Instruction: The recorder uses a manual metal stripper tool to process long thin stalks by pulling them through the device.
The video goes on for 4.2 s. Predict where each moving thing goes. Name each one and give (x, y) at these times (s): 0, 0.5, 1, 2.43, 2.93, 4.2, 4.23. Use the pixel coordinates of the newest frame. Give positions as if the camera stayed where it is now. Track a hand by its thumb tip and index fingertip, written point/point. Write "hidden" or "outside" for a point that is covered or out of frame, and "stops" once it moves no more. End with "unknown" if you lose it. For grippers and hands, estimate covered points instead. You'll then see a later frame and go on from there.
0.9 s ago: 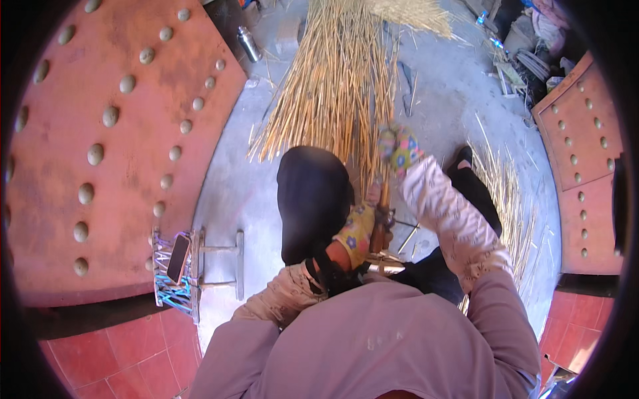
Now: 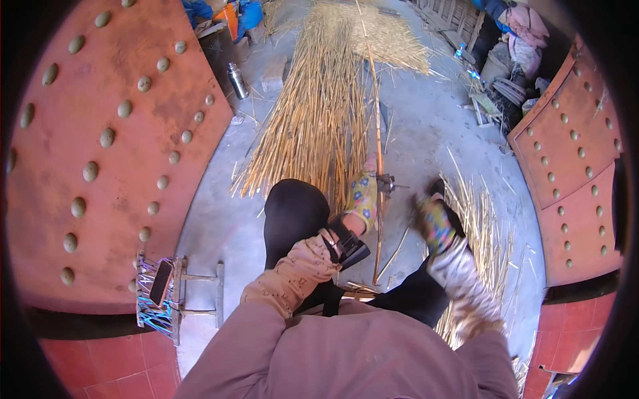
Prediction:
metal stripper tool with wooden handle: (383, 184) (375, 143) (390, 169) hidden (452, 205) (313, 158) (317, 157)
long thin dry stalk: (377, 130) (381, 162) (373, 135) (449, 302) (449, 247) hidden hidden
left hand: (372, 158)/(385, 178) (361, 147)/(377, 159) (373, 153)/(389, 161) (480, 213)/(478, 216) (454, 190)/(457, 207) (301, 138)/(320, 155) (302, 138)/(322, 155)
right hand: (414, 187)/(402, 193) (437, 338)/(435, 343) (421, 245)/(413, 251) (427, 351)/(425, 354) (450, 266)/(450, 259) (356, 225)/(356, 225) (360, 222)/(360, 222)

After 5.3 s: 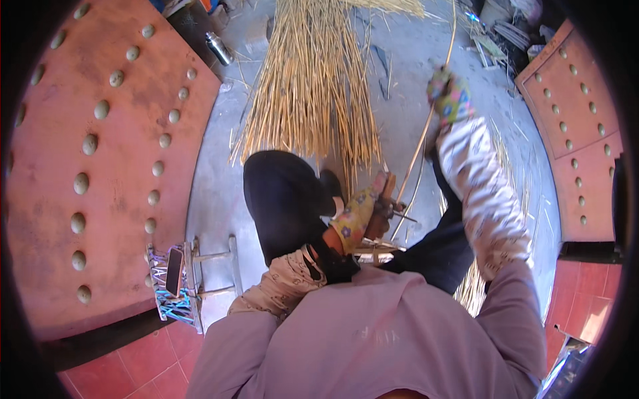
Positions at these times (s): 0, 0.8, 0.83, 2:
metal stripper tool with wooden handle: (384, 207) (388, 159) (394, 149) (356, 99)
long thin dry stalk: (431, 115) (385, 75) (386, 63) (361, 115)
left hand: (387, 178)/(396, 207) (371, 124)/(389, 152) (375, 119)/(391, 145) (341, 97)/(360, 102)
right hand: (447, 67)/(437, 63) (422, 131)/(410, 132) (423, 141)/(410, 142) (451, 296)/(447, 293)

